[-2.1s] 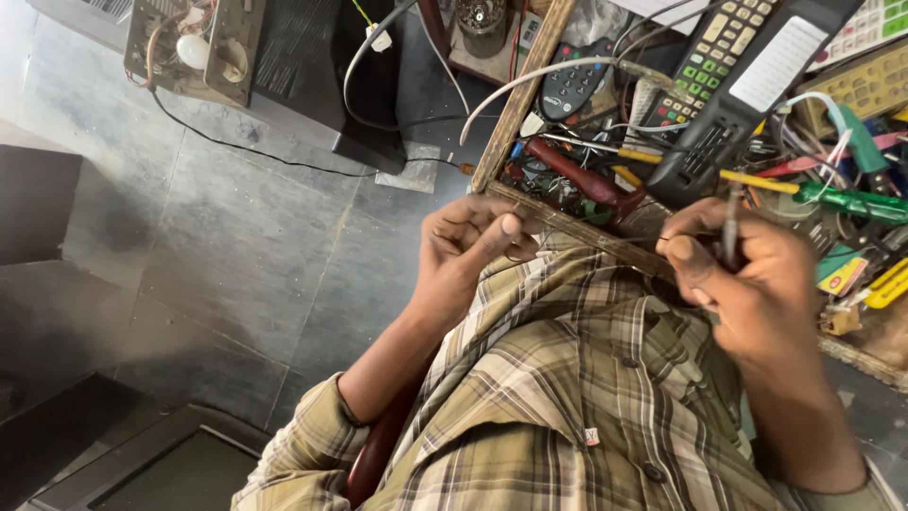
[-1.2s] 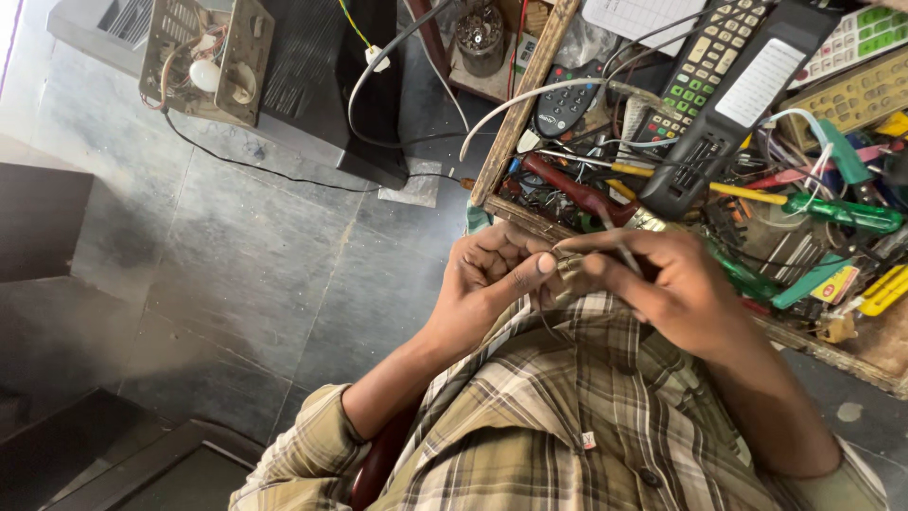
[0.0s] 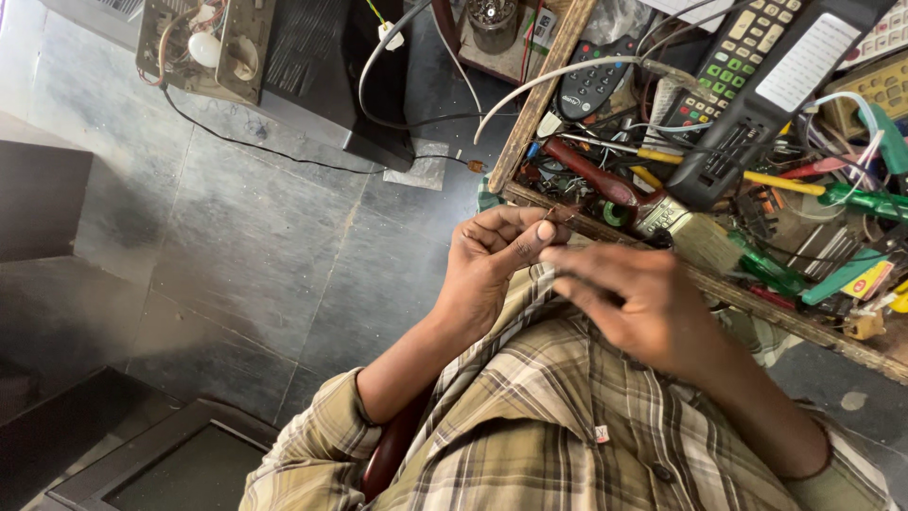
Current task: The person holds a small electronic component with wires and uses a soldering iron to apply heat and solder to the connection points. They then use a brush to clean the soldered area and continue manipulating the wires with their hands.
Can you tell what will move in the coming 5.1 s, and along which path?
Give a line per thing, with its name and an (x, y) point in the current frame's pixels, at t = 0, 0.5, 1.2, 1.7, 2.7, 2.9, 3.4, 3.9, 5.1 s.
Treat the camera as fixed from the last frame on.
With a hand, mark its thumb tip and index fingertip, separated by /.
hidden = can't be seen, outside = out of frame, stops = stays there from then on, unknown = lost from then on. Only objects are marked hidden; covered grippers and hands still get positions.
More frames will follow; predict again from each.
thin red and black wires: (556, 234) (579, 226) (567, 238) (568, 237) (543, 226) stops
slim metal blade tool: hidden (640, 223) (617, 231) (614, 224) (589, 233) (573, 233) (573, 232) (572, 230) (588, 229)
left hand: (542, 229)/(548, 219) (549, 237)/(551, 230) (557, 241)/(541, 225) (558, 243)/(530, 221) (535, 218)/(497, 227) stops
right hand: (572, 282)/(560, 255) (588, 233)/(604, 218) (569, 251)/(588, 232) (584, 234)/(579, 228) (592, 249)/(593, 214) (591, 251)/(584, 224) (588, 258)/(579, 225) (589, 263)/(577, 226) (595, 270)/(592, 228)

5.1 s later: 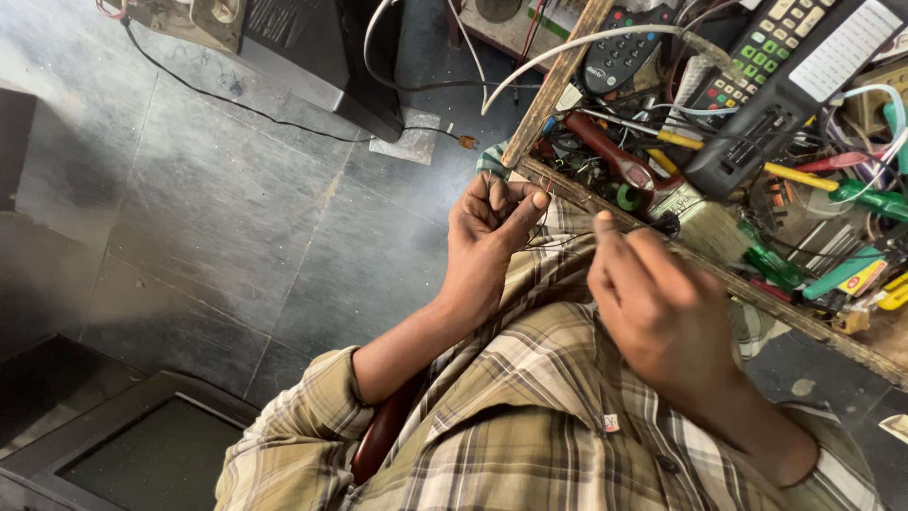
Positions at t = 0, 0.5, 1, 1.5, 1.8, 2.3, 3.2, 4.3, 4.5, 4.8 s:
thin red and black wires: (545, 210) (546, 209) (541, 210) (541, 210) (542, 209) (514, 201) (517, 205) (515, 209) stops
slim metal blade tool: (594, 217) (581, 207) (576, 207) (574, 202) (575, 202) (600, 202) (589, 211) (586, 219) (587, 221) (657, 213)
left hand: (539, 197)/(498, 211) (540, 199)/(521, 195) (538, 196)/(505, 199) (542, 192)/(502, 192) (543, 192)/(500, 192) (541, 201)/(502, 196) (551, 203)/(511, 197) (550, 206)/(509, 201) (549, 206)/(508, 202) (559, 220)/(519, 205)
right hand: (599, 260)/(599, 216) (601, 235)/(588, 198) (600, 242)/(580, 198) (611, 243)/(585, 194) (615, 248)/(586, 190) (616, 231)/(608, 194) (611, 240)/(599, 209) (618, 269)/(594, 213) (615, 274)/(599, 221) (658, 242)/(664, 194)

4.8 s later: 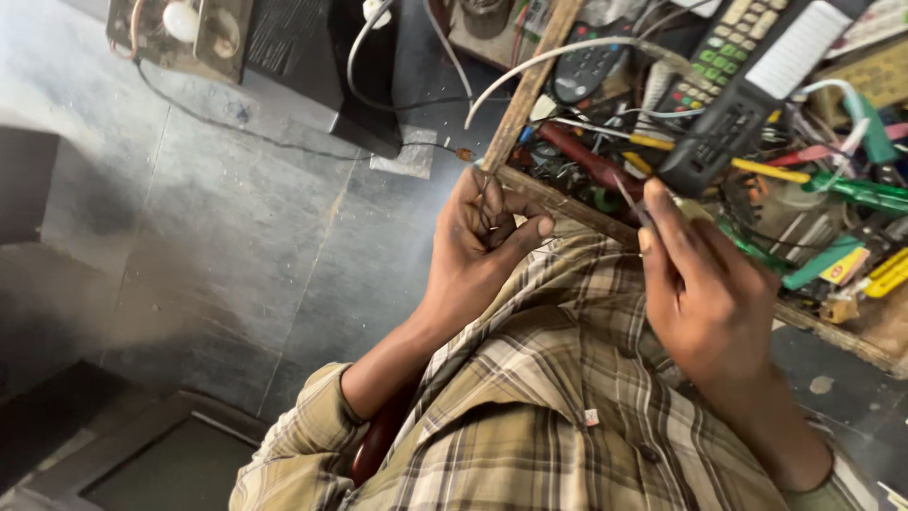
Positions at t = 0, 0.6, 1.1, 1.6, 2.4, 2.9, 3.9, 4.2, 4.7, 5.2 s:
thin red and black wires: (499, 219) (562, 182) (616, 179) (669, 205) (665, 209) (661, 198) (640, 203) (639, 208) (659, 194) (659, 185)
slim metal blade tool: (640, 212) (730, 169) hidden hidden hidden hidden hidden hidden hidden hidden
left hand: (546, 223)/(506, 211) (606, 184)/(567, 151) (653, 186)/(625, 139) (665, 217)/(652, 136) (658, 217)/(647, 142) (606, 205)/(640, 113) (613, 236)/(675, 112) (619, 235)/(684, 116) (669, 213)/(657, 169) (647, 196)/(648, 184)
right hand: (644, 240)/(644, 192) (726, 196)/(744, 147) (723, 225)/(737, 181) (717, 217)/(723, 169) (683, 230)/(702, 177) (696, 212)/(722, 156) (660, 184)/(682, 147) (658, 187)/(675, 151) (675, 183)/(703, 147) (682, 183)/(731, 151)

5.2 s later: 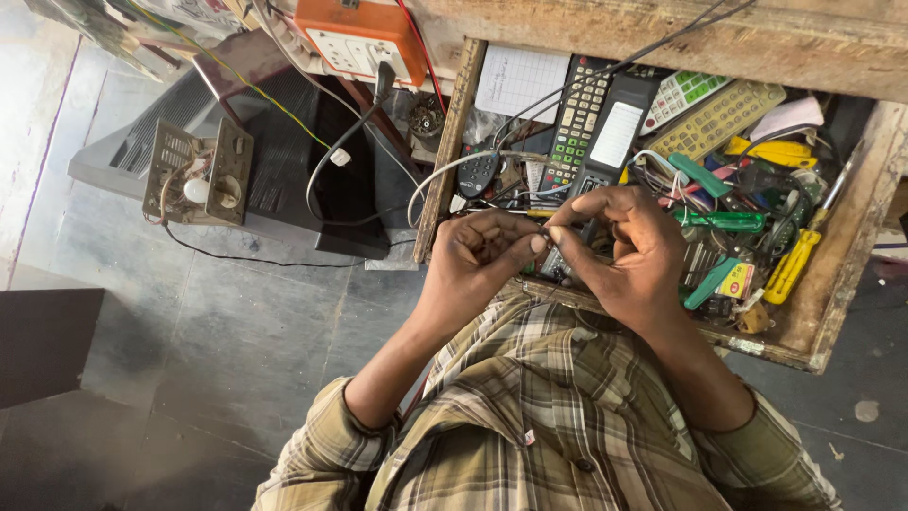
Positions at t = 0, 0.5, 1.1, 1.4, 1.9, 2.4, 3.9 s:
left hand: (537, 243)/(541, 234) (525, 234)/(537, 236) (529, 241)/(540, 246) (526, 241)/(539, 245) (527, 242)/(537, 253) (528, 246)/(533, 253) (521, 242)/(537, 234)
right hand: (560, 230)/(580, 203) (558, 238)/(577, 208) (552, 240)/(568, 219) (550, 239)/(566, 219) (545, 241)/(561, 220) (547, 245)/(559, 218) (549, 239)/(576, 216)

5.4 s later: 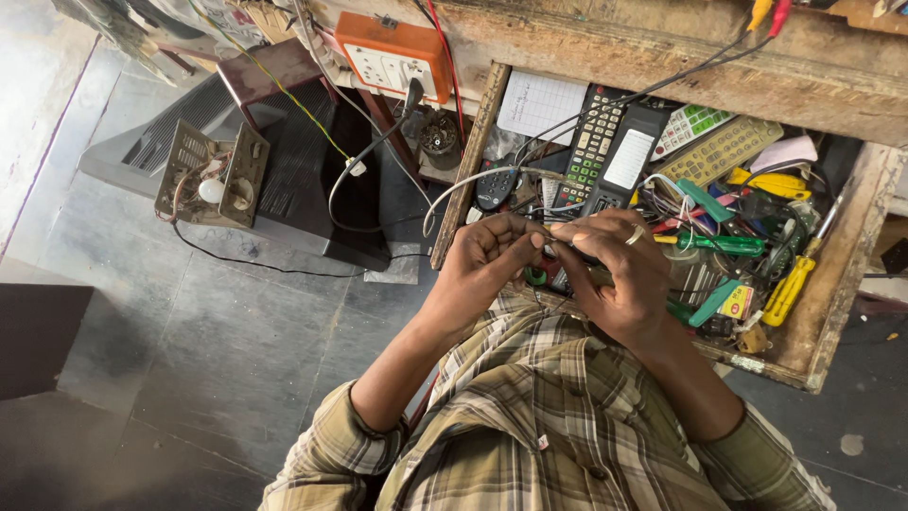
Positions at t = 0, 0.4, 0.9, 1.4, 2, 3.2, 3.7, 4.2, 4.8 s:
thin red and black wires: (548, 238) (550, 241) (558, 238) (566, 241) (563, 238) (556, 243) (561, 252) stops
left hand: (537, 238)/(549, 239) (544, 243)/(552, 236) (551, 247)/(553, 244) (559, 251)/(565, 244) (548, 245)/(555, 231) (544, 237)/(552, 226) (557, 266)/(584, 230) (569, 274)/(580, 240) (557, 253)/(561, 242)
right hand: (555, 244)/(576, 236) (559, 244)/(578, 235) (572, 240)/(600, 217) (575, 239)/(608, 223) (577, 240)/(613, 213) (573, 246)/(622, 218) (578, 250)/(624, 217) (578, 259)/(618, 223) (585, 251)/(629, 228)

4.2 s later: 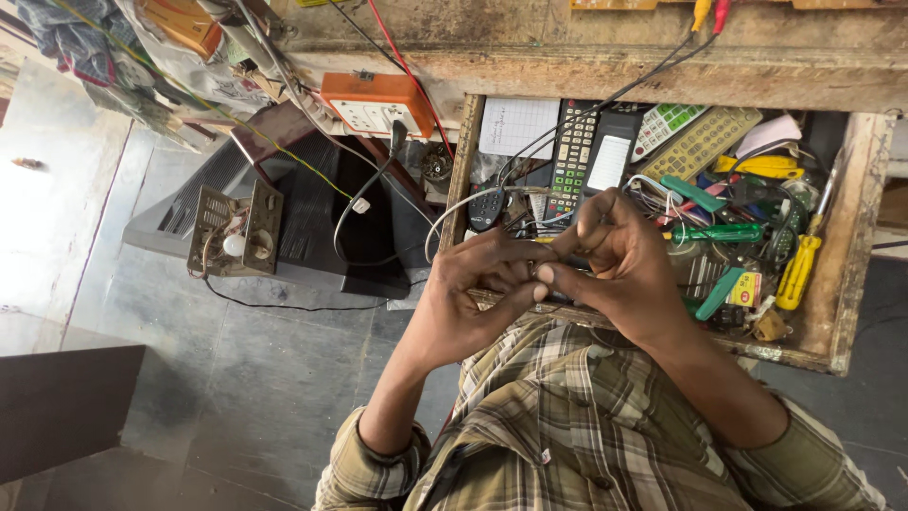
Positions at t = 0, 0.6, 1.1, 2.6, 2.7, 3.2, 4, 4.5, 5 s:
left hand: (540, 288)/(544, 255) (528, 269)/(531, 258) (531, 271)/(534, 249) (522, 271)/(527, 267) (521, 270)/(526, 266) (529, 273)/(529, 266) (525, 271)/(527, 266) (533, 278)/(536, 271) (527, 271)/(532, 266)
right hand: (552, 271)/(585, 232) (559, 263)/(597, 236) (557, 259)/(594, 240) (541, 265)/(538, 249) (542, 264)/(539, 249) (547, 272)/(547, 263) (546, 277)/(551, 259) (552, 273)/(557, 280) (548, 277)/(553, 256)

